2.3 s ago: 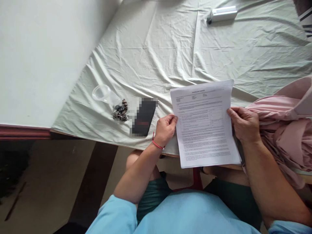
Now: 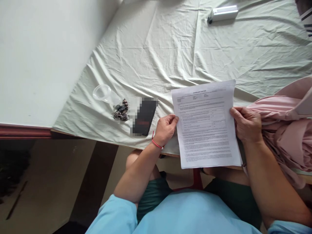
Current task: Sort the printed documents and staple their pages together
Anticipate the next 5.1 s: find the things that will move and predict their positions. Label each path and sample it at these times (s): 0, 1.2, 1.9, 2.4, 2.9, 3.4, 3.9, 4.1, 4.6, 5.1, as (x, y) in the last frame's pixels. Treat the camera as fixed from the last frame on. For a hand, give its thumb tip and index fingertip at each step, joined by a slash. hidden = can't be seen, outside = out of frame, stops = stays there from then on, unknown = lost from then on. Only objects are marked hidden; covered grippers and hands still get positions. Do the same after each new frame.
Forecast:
stack of printed white documents: (207, 125) (207, 125) (207, 126) (207, 126) (208, 128) (212, 154) (211, 157) (212, 156) (213, 156) (214, 154)
left hand: (181, 117)/(182, 120) (181, 117)/(182, 121) (181, 117)/(182, 122) (181, 118)/(183, 122) (181, 115)/(180, 120) (178, 117)/(176, 123) (179, 123)/(179, 128) (179, 123)/(178, 128) (180, 124)/(178, 126) (179, 119)/(178, 126)
right hand: (230, 109)/(229, 110) (230, 109)/(229, 110) (229, 110)/(228, 109) (229, 110)/(228, 109) (229, 111)/(229, 110) (231, 133)/(233, 131) (231, 136)/(232, 136) (231, 135)/(232, 134) (232, 133)/(233, 133) (230, 131)/(231, 130)

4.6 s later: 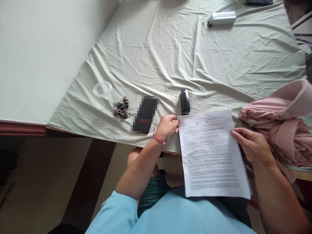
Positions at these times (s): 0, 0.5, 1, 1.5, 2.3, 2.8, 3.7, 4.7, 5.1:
stack of printed white documents: (211, 153) (213, 151) (214, 152) (214, 150) (213, 148) (210, 149) (207, 149) (205, 139) (207, 138)
left hand: (180, 122)/(178, 124) (179, 117)/(178, 124) (177, 117)/(178, 123) (178, 114)/(181, 117) (180, 112)/(182, 116) (179, 113)/(182, 118) (178, 115)/(178, 117) (174, 110)/(174, 113) (182, 115)/(178, 121)
right hand: (229, 132)/(230, 132) (228, 129)/(228, 129) (225, 130)/(229, 129) (227, 130)/(230, 128) (197, 116)/(183, 107) (194, 116)/(182, 107) (230, 128)/(227, 126) (229, 121)/(227, 124) (230, 121)/(228, 124)

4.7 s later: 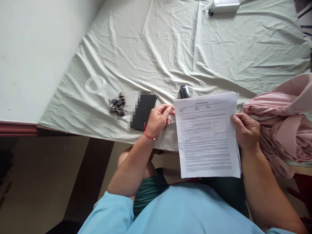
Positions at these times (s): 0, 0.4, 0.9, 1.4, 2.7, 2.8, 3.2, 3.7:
stack of printed white documents: (207, 136) (209, 135) (207, 135) (210, 136) (209, 129) (209, 129) (207, 125) (210, 130)
left hand: (174, 107)/(175, 110) (183, 112)/(179, 118) (182, 112)/(178, 117) (184, 114)/(180, 119) (186, 116)/(181, 121) (186, 116)/(182, 120) (183, 113)/(180, 117) (186, 118)/(183, 121)
right hand: (232, 117)/(230, 120) (233, 117)/(230, 120) (231, 117)/(229, 118) (236, 116)/(236, 122) (233, 115)/(233, 117) (233, 116)/(233, 118) (230, 117)/(233, 117) (232, 124)/(236, 125)

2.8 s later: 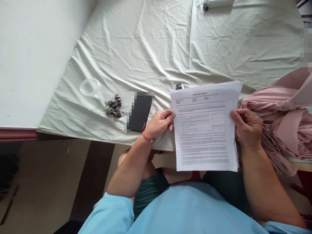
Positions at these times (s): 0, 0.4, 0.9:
right hand: (230, 113)/(231, 115) (227, 115)/(230, 114) (229, 122)/(234, 122)

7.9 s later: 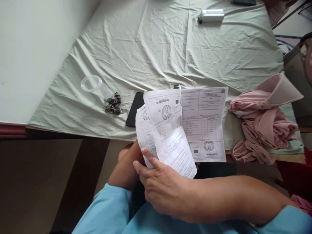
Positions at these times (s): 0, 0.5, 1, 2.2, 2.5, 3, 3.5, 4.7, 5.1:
stack of printed white documents: (193, 129) (199, 128) (203, 131) (205, 141) (206, 143) (206, 143) (206, 144) stops
right hand: (145, 199)/(151, 188) (208, 143)/(209, 144) (227, 113)/(221, 113) (220, 114)/(222, 112) (199, 108)/(195, 104) (190, 108)/(187, 110) (188, 110)/(183, 112) (187, 109)/(187, 115) (187, 109)/(187, 114)

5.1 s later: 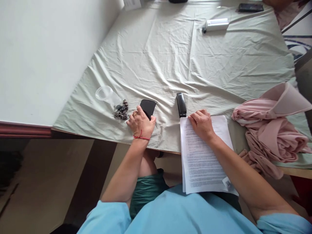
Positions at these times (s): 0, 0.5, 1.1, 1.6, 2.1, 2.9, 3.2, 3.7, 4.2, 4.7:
left hand: (151, 117)/(139, 107) (152, 120)/(135, 111) (138, 122)/(139, 123) (130, 123)/(136, 118) (133, 121)/(137, 117) (135, 121)/(138, 117) (133, 122)/(135, 116) (129, 126)/(128, 119) (184, 121)/(184, 119) (186, 122)/(186, 130)
right hand: (189, 116)/(189, 121) (189, 116)/(190, 121) (189, 116)/(190, 121) (189, 116)/(190, 121) (189, 116)/(190, 121) (189, 116)/(190, 121) (189, 116)/(190, 121) (189, 116)/(190, 121) (195, 119)/(195, 124) (193, 114)/(193, 119)

